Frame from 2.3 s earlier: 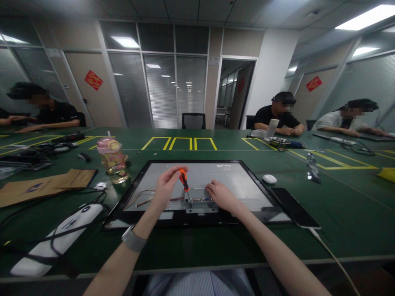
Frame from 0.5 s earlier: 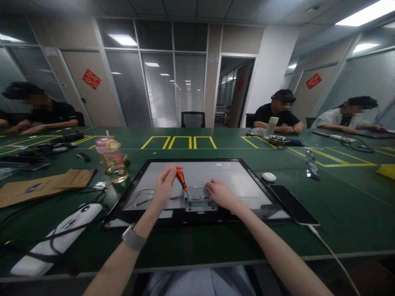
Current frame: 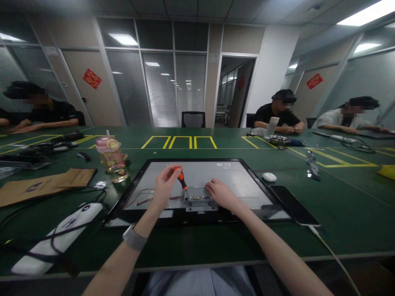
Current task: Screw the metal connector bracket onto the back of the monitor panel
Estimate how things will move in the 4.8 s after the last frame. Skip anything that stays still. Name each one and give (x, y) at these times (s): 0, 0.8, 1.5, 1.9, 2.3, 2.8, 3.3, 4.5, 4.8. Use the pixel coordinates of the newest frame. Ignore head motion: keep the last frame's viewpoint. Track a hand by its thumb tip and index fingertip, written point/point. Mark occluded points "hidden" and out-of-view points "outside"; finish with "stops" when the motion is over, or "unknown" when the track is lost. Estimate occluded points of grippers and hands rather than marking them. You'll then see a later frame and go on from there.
left hand: (180, 170)/(181, 167) (178, 169)/(183, 166) (182, 170)/(187, 165) (185, 175)/(185, 167) (180, 172)/(187, 167) (185, 175)/(185, 172) (180, 171)/(183, 167) (185, 174)/(187, 167) (183, 173)/(188, 171)

